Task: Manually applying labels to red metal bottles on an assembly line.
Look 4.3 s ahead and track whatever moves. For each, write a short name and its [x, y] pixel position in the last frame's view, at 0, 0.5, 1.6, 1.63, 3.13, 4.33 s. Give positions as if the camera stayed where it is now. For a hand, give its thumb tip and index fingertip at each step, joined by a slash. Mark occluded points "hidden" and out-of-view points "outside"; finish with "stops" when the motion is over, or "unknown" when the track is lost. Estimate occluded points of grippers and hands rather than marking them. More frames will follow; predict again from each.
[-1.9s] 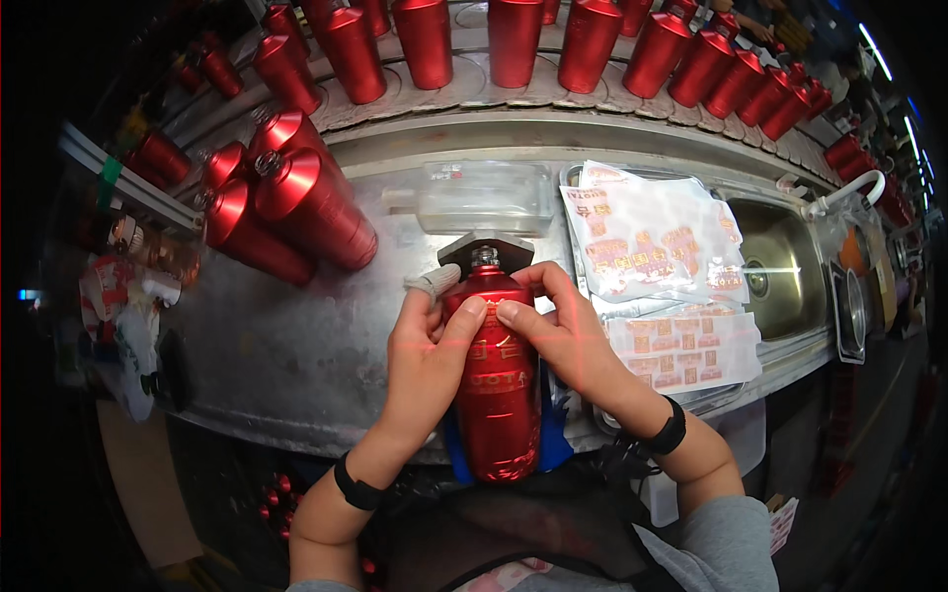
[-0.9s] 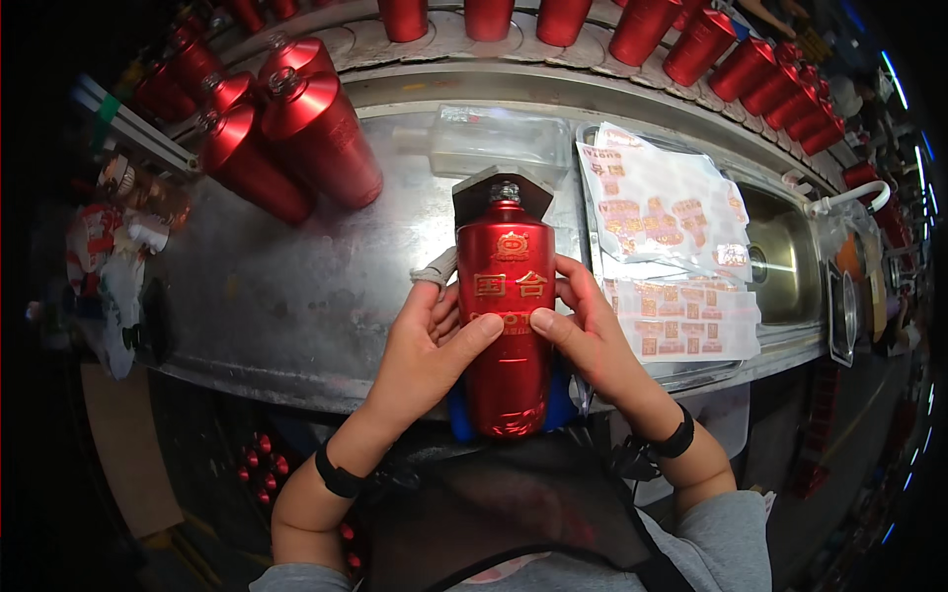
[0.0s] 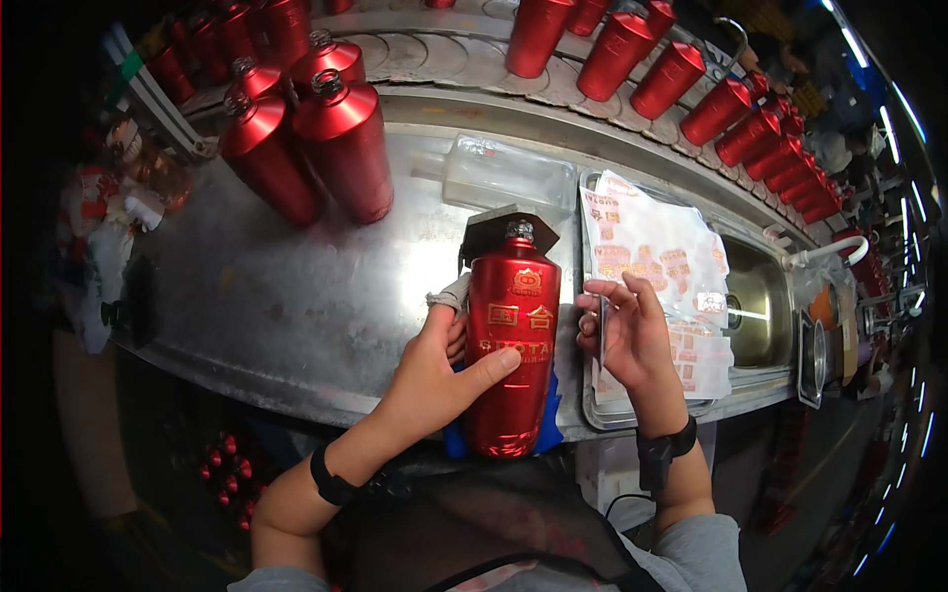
red metal bottle with gold lettering: [511, 343] [505, 345] [456, 331] [457, 331] [442, 311] [448, 309]
blue scraper: [601, 329] [555, 256] [451, 277] [439, 289] [508, 308] [490, 332]
left hand: [516, 355]/[479, 285] [512, 364]/[481, 303] [411, 315]/[427, 278] [410, 313]/[427, 278] [429, 317]/[413, 249] [425, 360]/[433, 313]
right hand: [617, 283]/[589, 284] [552, 269]/[564, 235] [465, 343]/[443, 304] [448, 353]/[424, 318] [517, 288]/[535, 289] [503, 348]/[513, 331]

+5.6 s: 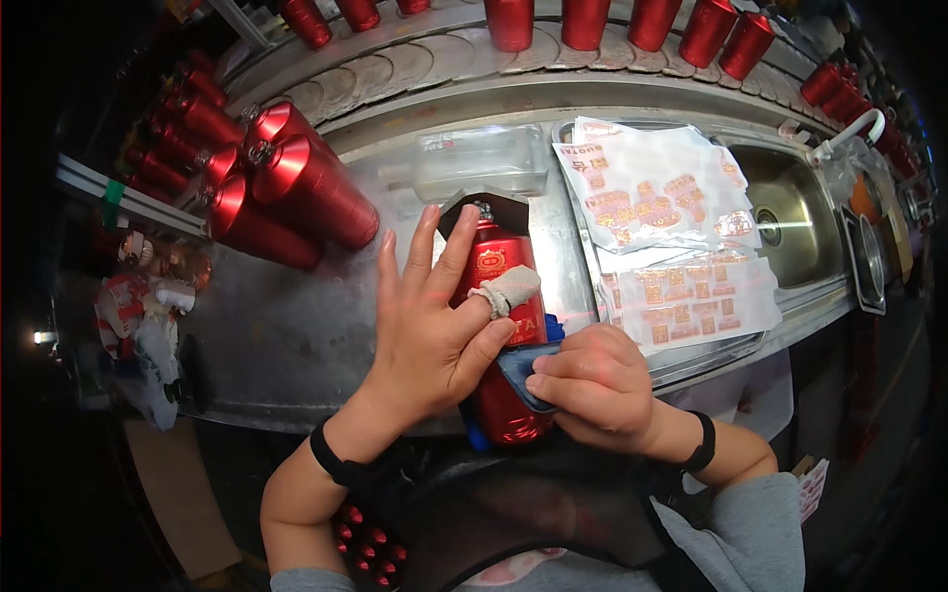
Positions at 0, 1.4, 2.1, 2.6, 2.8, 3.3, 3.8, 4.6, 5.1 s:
blue scraper: [529, 373] [508, 290] [517, 355] [561, 325] [614, 304] [748, 310] hidden hidden hidden
small square gold decal: hidden hidden hidden hidden hidden hidden [777, 250] [563, 372] [522, 370]
left hand: [504, 322]/[506, 288] [461, 346]/[467, 296] [454, 336]/[443, 283] [457, 354]/[439, 292] [474, 380]/[457, 321] [454, 377]/[431, 317] [442, 373]/[420, 317] [466, 377]/[452, 306] [510, 393]/[458, 315]
right hand: [550, 393]/[539, 379] [525, 298]/[512, 285] [545, 366]/[526, 350] [562, 322]/[576, 306] [618, 297]/[623, 270] [748, 279]/[775, 254] [782, 245]/[787, 245] [593, 374]/[593, 368] [550, 394]/[549, 393]

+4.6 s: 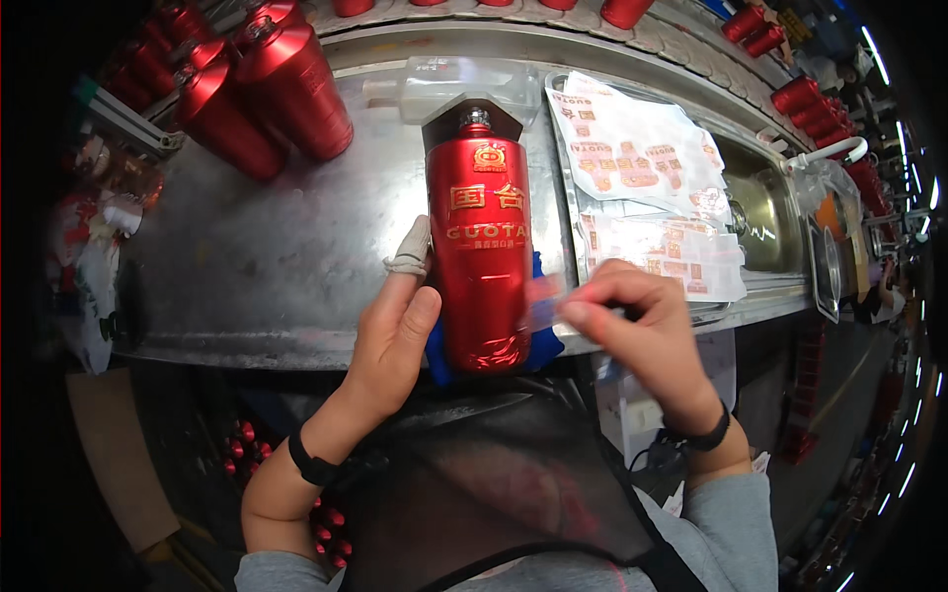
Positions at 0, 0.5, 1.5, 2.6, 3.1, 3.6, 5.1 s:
small square gold decal: [542, 302] [498, 294] stops
left hand: [440, 290]/[426, 220] [484, 319]/[433, 230] [483, 305]/[430, 231] [492, 323]/[438, 232] [497, 329]/[441, 232] [494, 320]/[438, 229] [492, 292]/[447, 221]
right hand: [576, 305]/[573, 301] [528, 323]/[525, 325] [513, 319]/[541, 294] [503, 330]/[543, 297] [500, 333]/[544, 297] [503, 300]/[546, 295] [507, 289]/[546, 293]

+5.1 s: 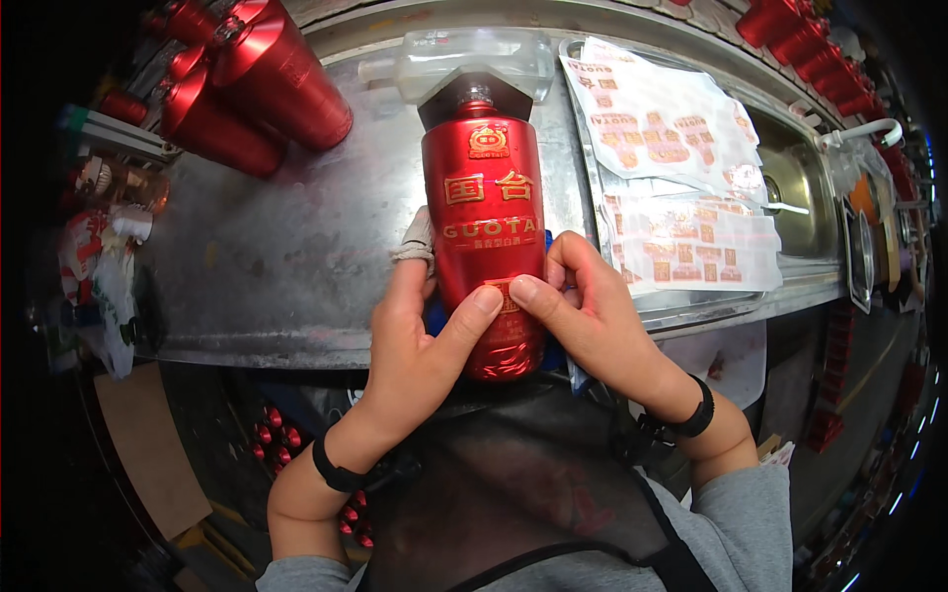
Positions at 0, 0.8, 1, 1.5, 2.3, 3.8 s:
blue scraper: hidden hidden hidden [625, 279] [541, 353] [588, 301]
left hand: [493, 291]/[444, 212] [486, 317]/[438, 222] [486, 324]/[441, 227] [496, 332]/[446, 228] [489, 330]/[447, 235] [500, 358]/[492, 307]
right hand: [512, 286]/[560, 287] [531, 319]/[561, 289] [531, 319]/[561, 288] [637, 224]/[625, 219] [569, 369]/[539, 355] [574, 297]/[599, 284]

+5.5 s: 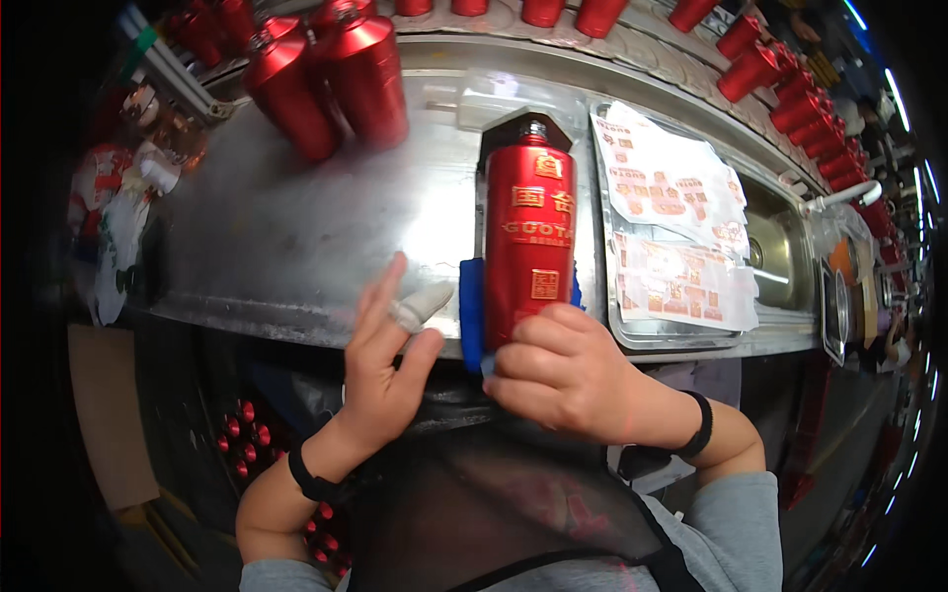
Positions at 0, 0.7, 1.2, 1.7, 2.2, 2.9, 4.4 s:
red metal bottle with gold lettering: [530, 244] [530, 244] [534, 251] [276, 401] [309, 523] [345, 506] hidden
blue scraper: [490, 369] [601, 310] [584, 313] [479, 361] hidden hidden hidden
plain red metal bottle: [292, 99] [292, 99] [292, 99] [292, 99] hidden hidden [263, 116]
left hand: [438, 337]/[439, 295] [480, 236]/[450, 181] [545, 124]/[565, 146] [165, 284]/[193, 259] [308, 516]/[303, 522] [342, 503]/[346, 511] [222, 90]/[217, 87]
right hand: [516, 392]/[500, 379] [586, 302]/[599, 293] [555, 336]/[576, 261] [463, 348]/[403, 287] [353, 268]/[281, 223] [429, 220]/[370, 181] [615, 273]/[624, 231]

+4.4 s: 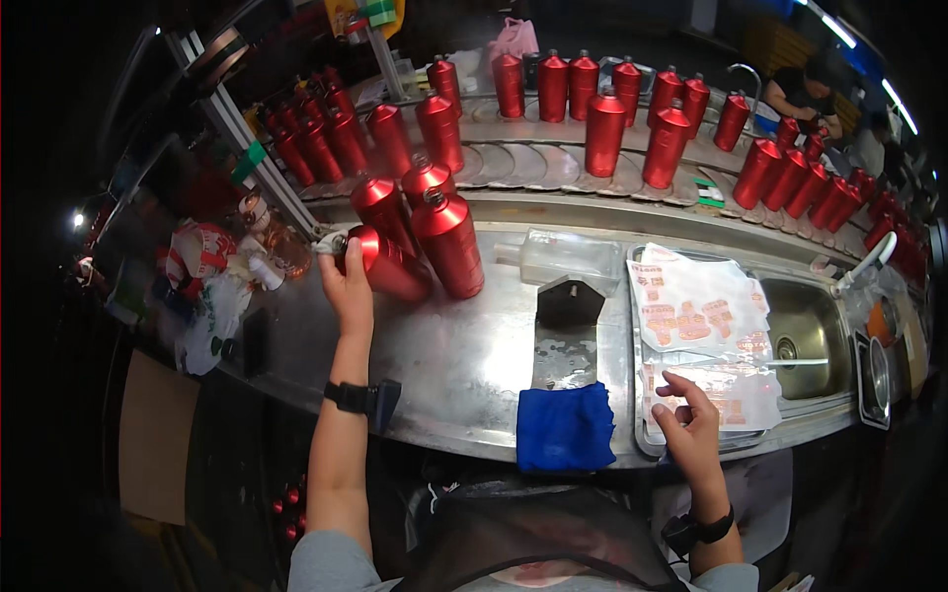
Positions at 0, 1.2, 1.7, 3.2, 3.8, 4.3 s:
blue scraper: hidden hidden hidden [683, 174] [534, 163] [555, 156]
plain red metal bottle: [385, 266] [565, 380] [555, 376] [544, 364] stops
plain red metal bottle: hidden hidden hidden [645, 154] [626, 123] [626, 123]
plain red metal bottle: hidden hidden hidden [458, 140] [458, 140] [531, 142]
left hand: [354, 238]/[349, 232] [580, 337]/[554, 318] [544, 339]/[541, 322] [385, 302]/[370, 281] [369, 258]/[351, 241] [362, 282]/[345, 265]
right hand: [658, 413]/[668, 377] [582, 464]/[569, 388] [609, 362]/[618, 302] [657, 142]/[687, 136] [503, 137]/[534, 100] [530, 129]/[564, 119]

